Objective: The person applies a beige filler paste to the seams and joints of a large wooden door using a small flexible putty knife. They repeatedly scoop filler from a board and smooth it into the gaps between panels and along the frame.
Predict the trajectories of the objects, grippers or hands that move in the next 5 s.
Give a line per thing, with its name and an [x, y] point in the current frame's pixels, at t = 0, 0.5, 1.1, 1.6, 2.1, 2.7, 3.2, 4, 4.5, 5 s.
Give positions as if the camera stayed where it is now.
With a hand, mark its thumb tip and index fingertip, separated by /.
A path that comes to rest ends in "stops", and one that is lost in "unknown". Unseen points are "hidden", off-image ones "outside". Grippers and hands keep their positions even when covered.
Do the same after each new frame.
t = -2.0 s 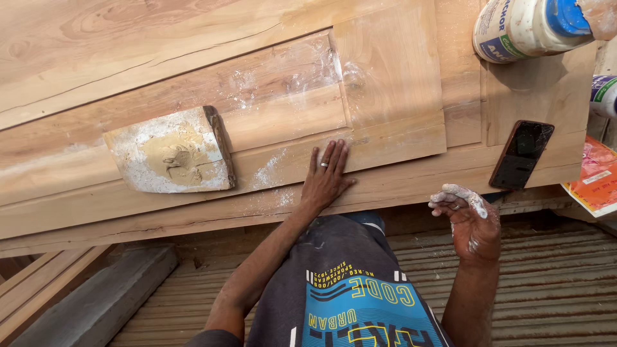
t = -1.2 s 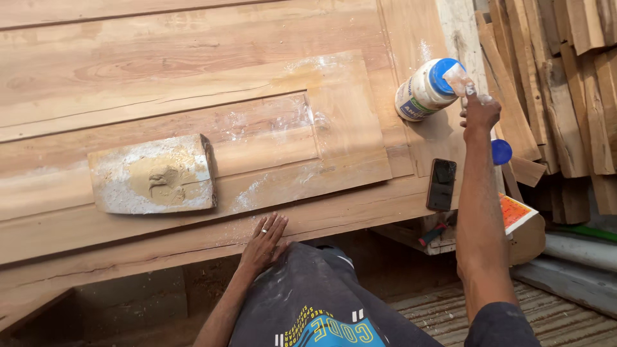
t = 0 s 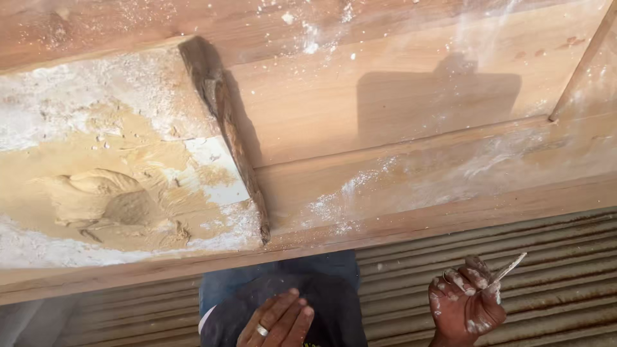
small flat putty knife: [507, 269] [542, 278] [529, 249] [404, 195] [439, 185] [474, 220] [482, 261] [455, 252] [138, 313] [239, 326]
left hand: [326, 333]/[315, 301] [461, 196]/[459, 150] [350, 298]/[340, 267] [240, 326]/[233, 305] [216, 342]/[210, 319] [395, 195]/[358, 162] [414, 137]/[401, 109] [267, 313]/[235, 311] [143, 329]/[110, 320] outside/[180, 340]
right hand: [498, 295]/[491, 290] [529, 291]/[514, 284] [507, 234]/[495, 211] [399, 172]/[400, 166] [445, 164]/[439, 152] [470, 198]/[469, 191] [472, 246]/[473, 235] [444, 221]/[434, 213] [187, 265]/[146, 264] [265, 271]/[259, 260]

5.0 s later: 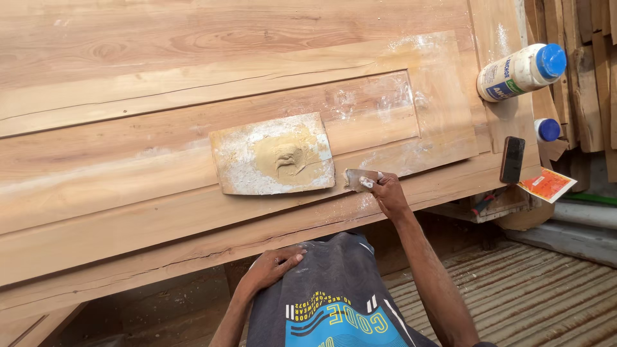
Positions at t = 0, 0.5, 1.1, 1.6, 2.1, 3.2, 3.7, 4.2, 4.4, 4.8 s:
small flat putty knife: [361, 180] [421, 170] [449, 138] [415, 102] [398, 99] [415, 102] [491, 157] [491, 161] [488, 164] [476, 164]
left hand: [299, 261]/[300, 257] [391, 206]/[376, 200] [356, 98]/[325, 96] [332, 64]/[304, 53] stops
right hand: [361, 181]/[357, 181] [430, 170]/[422, 162] [457, 139]/[447, 135] [417, 105]/[417, 99] [393, 109]/[399, 97] [413, 103]/[414, 99] [493, 156]/[495, 159] [491, 158]/[502, 162] [485, 163]/[492, 165] [478, 163]/[478, 163]

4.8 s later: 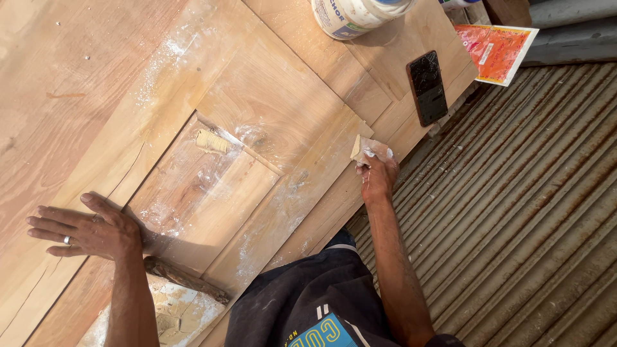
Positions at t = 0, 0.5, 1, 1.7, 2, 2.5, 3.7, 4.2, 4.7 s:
small flat putty knife: [369, 151] [420, 167] [446, 164] [275, 165] [221, 136] [222, 134] [239, 160] [298, 131] [278, 112]
left hand: [89, 197]/[44, 211] [300, 135]/[294, 114] [380, 158]/[373, 156] [110, 143]/[60, 143] [111, 136]/[76, 135] [112, 134]/[79, 135] [119, 138]/[90, 138] [116, 140]/[89, 141] [115, 142]/[88, 142]
right hand: [371, 151]/[373, 145] [424, 170]/[423, 163] [452, 167]/[448, 156] [278, 168]/[272, 159] [227, 151]/[218, 132] [217, 149]/[216, 125] [252, 165]/[231, 155] [311, 125]/[303, 119] [288, 103]/[280, 103]

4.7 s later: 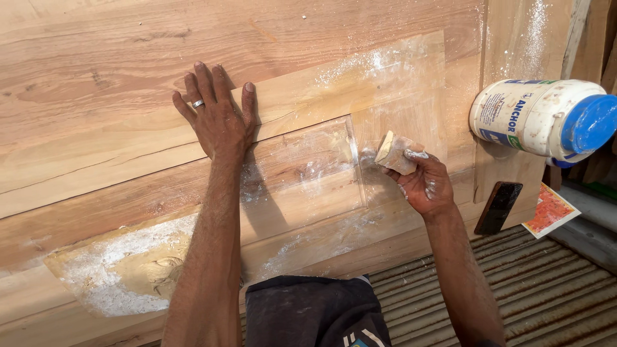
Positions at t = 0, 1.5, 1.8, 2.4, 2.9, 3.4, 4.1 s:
small flat putty knife: [397, 153] [424, 67] [429, 67] [374, 80] [377, 85] [373, 64] [397, 70]
right hand: [413, 154]/[403, 147] [426, 78]/[416, 60] [438, 74]/[427, 58] [388, 91]/[379, 72] [386, 95]/[376, 77] [371, 73]/[378, 59] [404, 76]/[392, 69]

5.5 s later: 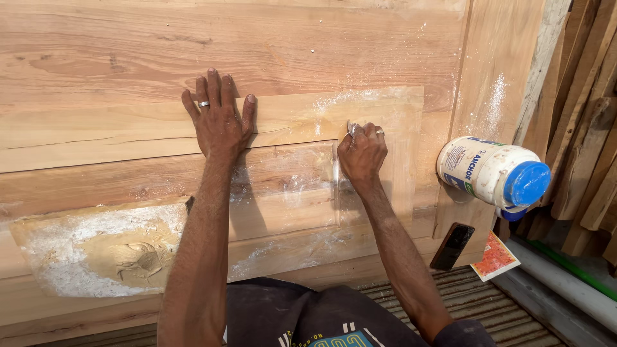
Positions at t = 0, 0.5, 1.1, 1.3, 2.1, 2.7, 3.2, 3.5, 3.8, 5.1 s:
small flat putty knife: [351, 129] [309, 175] [269, 130] [258, 132] [250, 144] [221, 145] [217, 135] [191, 146] [233, 139] [124, 117]
left hand: [251, 100]/[225, 81] [110, 116]/[98, 84] outside outside outside outside outside outside outside [187, 185]/[160, 183]
right hand: [357, 135]/[360, 130] [315, 180]/[308, 165] [271, 149]/[272, 130] [264, 144]/[254, 129] [255, 154]/[250, 142] [226, 148]/[229, 145] [220, 162]/[215, 146] [202, 165]/[201, 151] [240, 147]/[238, 140] [144, 104]/[123, 120]

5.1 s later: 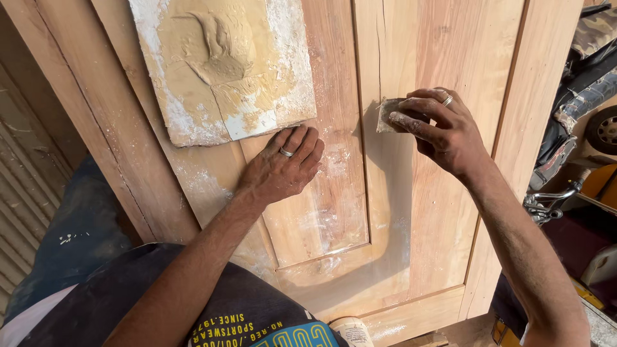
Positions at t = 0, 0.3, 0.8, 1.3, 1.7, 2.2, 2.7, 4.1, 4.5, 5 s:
small flat putty knife: [391, 116] [392, 116] [393, 90] [392, 66] [396, 59] [378, 88] [398, 169] [376, 55] [390, 138] [328, 254]
left hand: [317, 166]/[316, 141] [314, 159]/[314, 136] [317, 159]/[318, 134] [318, 157]/[318, 131] [320, 163]/[318, 137] [322, 169]/[319, 144] [323, 171]/[321, 145] [325, 167]/[323, 139] [336, 172]/[335, 148] [197, 223]/[201, 208]
right hand: [408, 137]/[397, 123] [412, 136]/[391, 125] [406, 106]/[388, 105] [405, 81]/[390, 76] [411, 87]/[388, 72] [388, 90]/[377, 86] [410, 165]/[398, 156] [391, 68]/[372, 51] [411, 146]/[400, 130] [332, 261]/[331, 247]

